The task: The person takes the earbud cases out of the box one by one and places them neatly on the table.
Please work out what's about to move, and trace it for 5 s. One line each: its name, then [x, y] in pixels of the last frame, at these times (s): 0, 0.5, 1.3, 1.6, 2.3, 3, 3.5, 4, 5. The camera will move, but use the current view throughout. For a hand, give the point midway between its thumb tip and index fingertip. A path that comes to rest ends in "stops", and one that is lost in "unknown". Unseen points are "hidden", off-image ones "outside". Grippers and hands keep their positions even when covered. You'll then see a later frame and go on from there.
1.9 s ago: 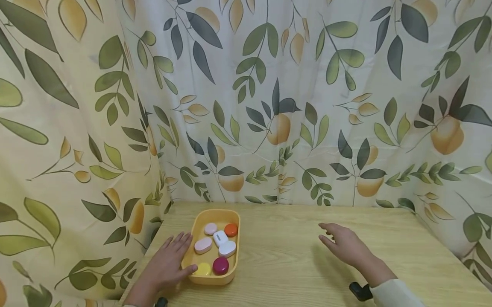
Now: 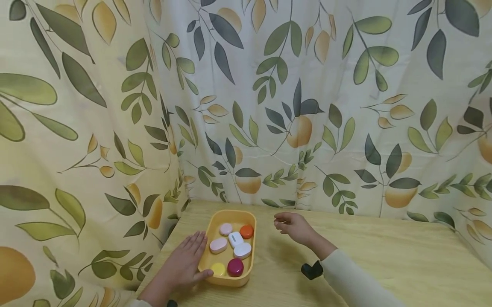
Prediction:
right hand: [283, 219] [268, 215] [251, 216] [244, 219] [238, 223] [235, 227] [233, 225] [230, 228] [233, 224]

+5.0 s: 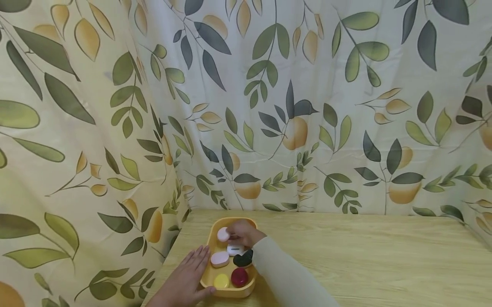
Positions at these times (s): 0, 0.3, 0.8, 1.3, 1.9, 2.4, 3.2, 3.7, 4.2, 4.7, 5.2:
round pale pink earbud case: [224, 235] [225, 234] [227, 232] [235, 229] [241, 232] [251, 233] [267, 235] [278, 239] [285, 240] [293, 243] [297, 244]
right hand: [234, 231] [236, 231] [237, 230] [246, 226] [251, 228] [262, 228] [278, 230] [289, 233] [296, 235] [305, 238] [308, 240]

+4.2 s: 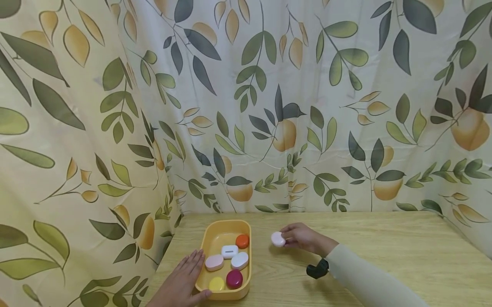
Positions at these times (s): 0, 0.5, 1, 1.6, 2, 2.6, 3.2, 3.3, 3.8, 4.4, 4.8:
round pale pink earbud case: [278, 239] [286, 241] [290, 242] stops
right hand: [289, 234] [297, 236] [300, 238] [301, 240] [302, 241] [305, 241] [296, 232] [293, 231] [277, 227] [266, 228] [255, 230]

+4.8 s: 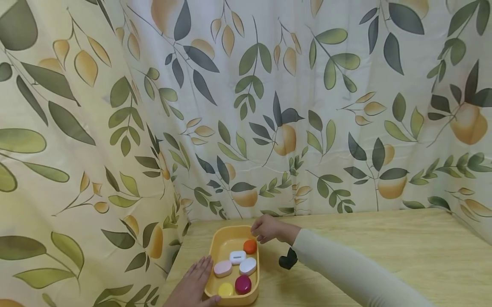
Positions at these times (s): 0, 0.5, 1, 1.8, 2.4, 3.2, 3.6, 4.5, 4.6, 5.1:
oval pink earbud case: [223, 269] [223, 269] [223, 269] [223, 269] [223, 269] [223, 269] [222, 270] [218, 280] stops
right hand: [260, 234] [249, 240] [243, 247] [239, 255] [238, 258] [242, 260] [233, 262] [231, 278] stops

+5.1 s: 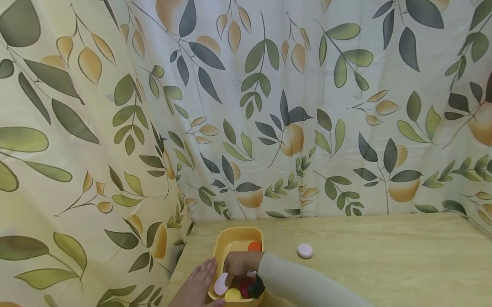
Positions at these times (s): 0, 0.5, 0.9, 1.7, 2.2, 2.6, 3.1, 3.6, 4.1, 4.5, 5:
oval pink earbud case: [221, 284] [223, 279] [225, 276] [227, 267] [231, 262] [234, 259] [241, 255] [254, 250] [268, 247] [278, 245] [288, 241]
right hand: [235, 281] [233, 274] [231, 268] [233, 261] [237, 257] [241, 254] [247, 250] [260, 244] [274, 240] [284, 239] [295, 236]

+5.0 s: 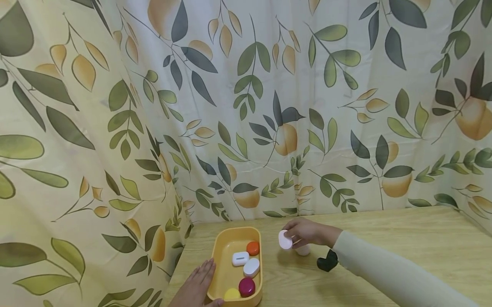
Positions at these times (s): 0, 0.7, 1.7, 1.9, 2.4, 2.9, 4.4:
oval pink earbud case: [285, 240] [297, 239] [309, 241] [312, 242] [317, 244] stops
right hand: [291, 234] [304, 234] [316, 236] [319, 236] [324, 240] stops

